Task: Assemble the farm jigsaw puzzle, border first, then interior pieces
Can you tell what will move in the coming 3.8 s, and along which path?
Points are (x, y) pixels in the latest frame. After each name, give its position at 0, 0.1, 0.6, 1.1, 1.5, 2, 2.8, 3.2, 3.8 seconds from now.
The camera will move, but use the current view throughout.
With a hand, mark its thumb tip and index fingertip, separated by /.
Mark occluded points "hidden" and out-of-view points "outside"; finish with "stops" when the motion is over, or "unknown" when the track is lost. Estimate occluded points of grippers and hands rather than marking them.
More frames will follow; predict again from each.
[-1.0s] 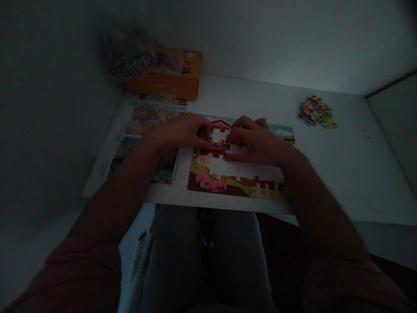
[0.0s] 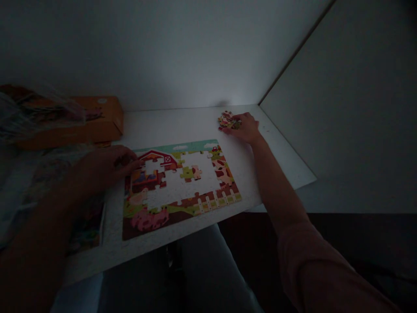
green jigsaw puzzle piece: hidden hidden (229, 121) (228, 113) (184, 151) (187, 157) (205, 152) (204, 157) (205, 156)
left hand: (139, 162)/(134, 165) (138, 162)/(133, 165) (142, 162)/(137, 166) (145, 163)/(136, 165) (175, 165)/(170, 158) (183, 160)/(184, 156) (192, 174)/(195, 161) (197, 185)/(199, 163) (199, 193)/(202, 166)
right hand: (223, 130)/(230, 121) (222, 130)/(228, 123) (223, 131)/(228, 126) (224, 123)/(227, 110) (187, 163)/(189, 144) (190, 166)/(184, 147) (210, 159)/(208, 149) (207, 163)/(204, 151) (209, 159)/(207, 153)

